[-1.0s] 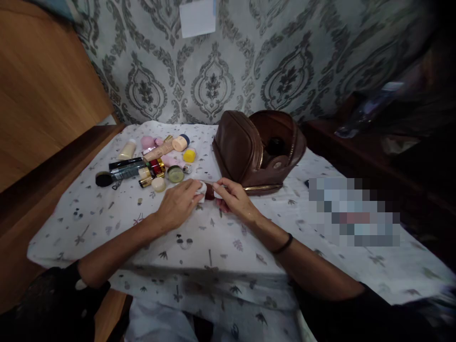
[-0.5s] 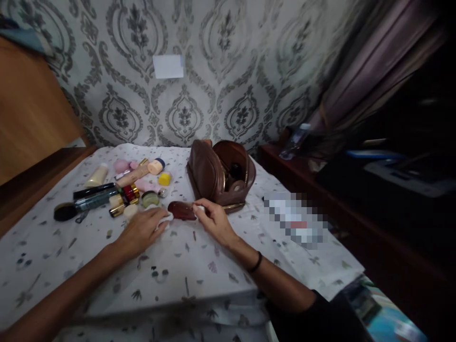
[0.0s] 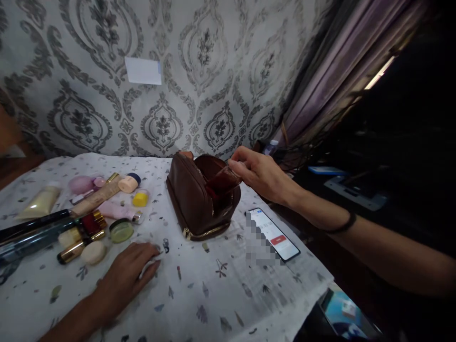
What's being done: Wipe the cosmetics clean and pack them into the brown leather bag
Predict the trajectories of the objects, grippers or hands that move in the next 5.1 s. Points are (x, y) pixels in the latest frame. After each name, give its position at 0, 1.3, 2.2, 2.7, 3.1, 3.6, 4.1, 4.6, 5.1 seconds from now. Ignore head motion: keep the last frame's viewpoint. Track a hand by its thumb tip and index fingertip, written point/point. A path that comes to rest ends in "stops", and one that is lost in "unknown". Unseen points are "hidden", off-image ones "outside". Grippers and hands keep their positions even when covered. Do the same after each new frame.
white wipe: (153, 258) (154, 250) (151, 254) (150, 254) (150, 254) (151, 254) (152, 252) (150, 248) hidden
left hand: (159, 262)/(160, 255) (159, 265)/(161, 254) (153, 269)/(158, 257) (150, 273)/(155, 258) (151, 271)/(154, 259) (150, 272)/(154, 259) (154, 268)/(157, 256) (158, 244)/(157, 241) (137, 191)/(138, 186)
right hand: (229, 160)/(233, 167) (226, 199)/(220, 200) (235, 204)/(224, 206) (226, 205)/(227, 206) unknown

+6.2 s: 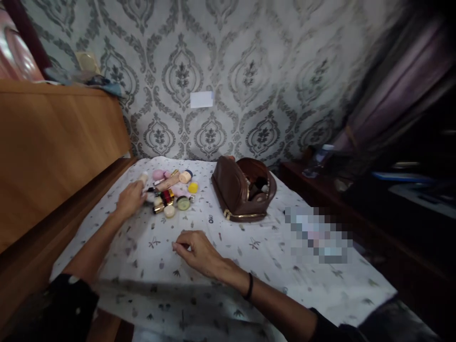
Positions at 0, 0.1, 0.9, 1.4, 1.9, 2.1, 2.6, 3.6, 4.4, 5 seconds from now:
white wipe: (145, 193) (144, 199) hidden hidden (202, 200) (202, 198) (186, 211) (192, 202) stops
small yellow and pink jar: (193, 187) (193, 187) (193, 187) (195, 196) (198, 206) (204, 205) (205, 204) (195, 212) (202, 205) (200, 201)
left hand: (145, 193)/(146, 189) (142, 201)/(146, 194) (169, 183)/(177, 172) (201, 187)/(202, 185) (211, 196)/(210, 191) (206, 197)/(208, 191) (185, 203)/(192, 200) (192, 193)/(198, 196) (201, 203)/(195, 187) (199, 203)/(195, 188)
right hand: (173, 246)/(179, 257) (177, 239)/(181, 248) (193, 207)/(191, 218) (198, 203)/(195, 213) (205, 207)/(201, 201) (203, 204)/(202, 199) (202, 204)/(205, 198) (192, 217)/(193, 205) (200, 208)/(202, 197) (202, 205)/(202, 192)

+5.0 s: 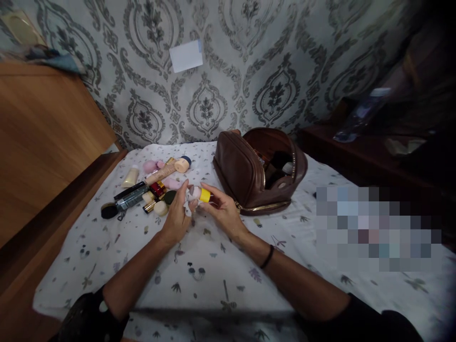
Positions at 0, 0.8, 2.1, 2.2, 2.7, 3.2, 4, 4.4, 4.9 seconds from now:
white wipe: (189, 200) (180, 200) (196, 217) (191, 210) (190, 206) (229, 227) hidden hidden hidden
small yellow and pink jar: (201, 194) (195, 202) (201, 210) (200, 212) (199, 202) (267, 168) (277, 171) (274, 175) (271, 181)
left hand: (195, 200)/(189, 180) (186, 190)/(190, 191) (200, 208)/(205, 186) (196, 202)/(197, 182) (191, 193)/(196, 188) (236, 210)/(240, 193) (261, 229)/(281, 192) (264, 227)/(280, 196) (264, 227)/(278, 196)
right hand: (199, 203)/(199, 184) (196, 204)/(197, 193) (200, 214)/(195, 205) (200, 216)/(192, 206) (193, 213)/(196, 201) (252, 180)/(262, 162) (278, 179)/(269, 172) (268, 184)/(268, 182) (270, 185)/(267, 184)

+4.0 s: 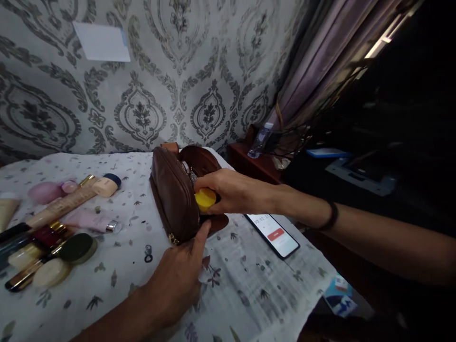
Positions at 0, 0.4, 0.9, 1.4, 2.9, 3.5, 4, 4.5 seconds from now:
small yellow and pink jar: (205, 199) (204, 202) (202, 207) (200, 210) stops
left hand: (194, 264)/(210, 219) (198, 259)/(210, 223) (197, 259)/(208, 222) (194, 258)/(206, 221) (197, 212)/(197, 215) (207, 206)/(199, 206) (200, 207)/(198, 207) (203, 211)/(199, 211)
right hand: (206, 208)/(198, 199) (200, 207)/(201, 203) (202, 208)/(200, 206) (210, 192)/(209, 191) (219, 195)/(209, 170) (220, 195)/(210, 178) (218, 194)/(207, 177) (215, 192)/(205, 169)

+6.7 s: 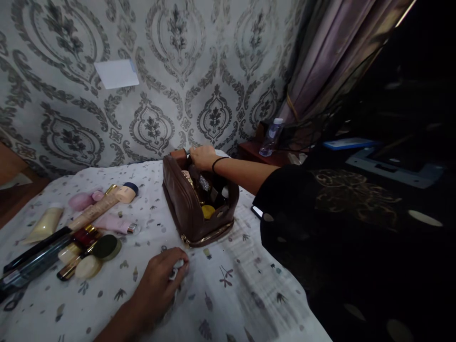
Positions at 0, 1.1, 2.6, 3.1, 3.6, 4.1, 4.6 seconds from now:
white wipe: (177, 269) hidden hidden hidden (105, 252) (106, 271) (112, 289)
peach bottle with navy cap: (127, 192) (127, 192) (125, 192) (119, 198) (117, 245) (135, 260) (134, 265)
left hand: (186, 262)/(188, 267) (182, 298)/(187, 270) (84, 241)/(85, 233) (63, 241)/(70, 231) (109, 246)/(110, 223) (121, 264)/(121, 234) (134, 279)/(127, 244)
right hand: (193, 165)/(192, 156) (217, 233)/(205, 218) (117, 194)/(130, 184) (113, 204)/(122, 188) (105, 274)/(117, 229) (117, 292)/(132, 245) (129, 281)/(125, 252)

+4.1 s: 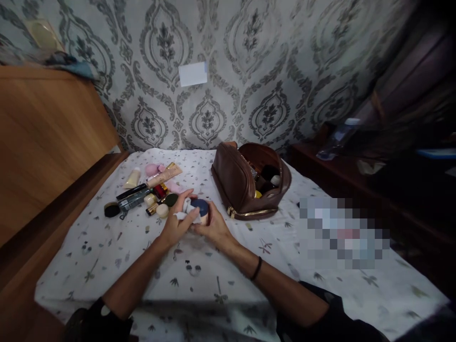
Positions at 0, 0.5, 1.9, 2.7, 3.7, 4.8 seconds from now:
white wipe: (185, 210) (190, 221) (179, 210) (190, 206) (202, 214) (190, 204)
peach bottle with navy cap: (200, 211) (199, 214) (189, 229) (195, 217) (207, 212) (200, 210)
left hand: (196, 208)/(194, 191) (204, 220)/(199, 197) (179, 193)/(187, 207) (199, 216)/(199, 206) (195, 212)/(207, 202) (188, 203)/(194, 195)
right hand: (190, 225)/(197, 202) (195, 224)/(194, 205) (187, 241)/(183, 215) (191, 230)/(195, 212) (201, 209)/(203, 209) (195, 222)/(197, 201)

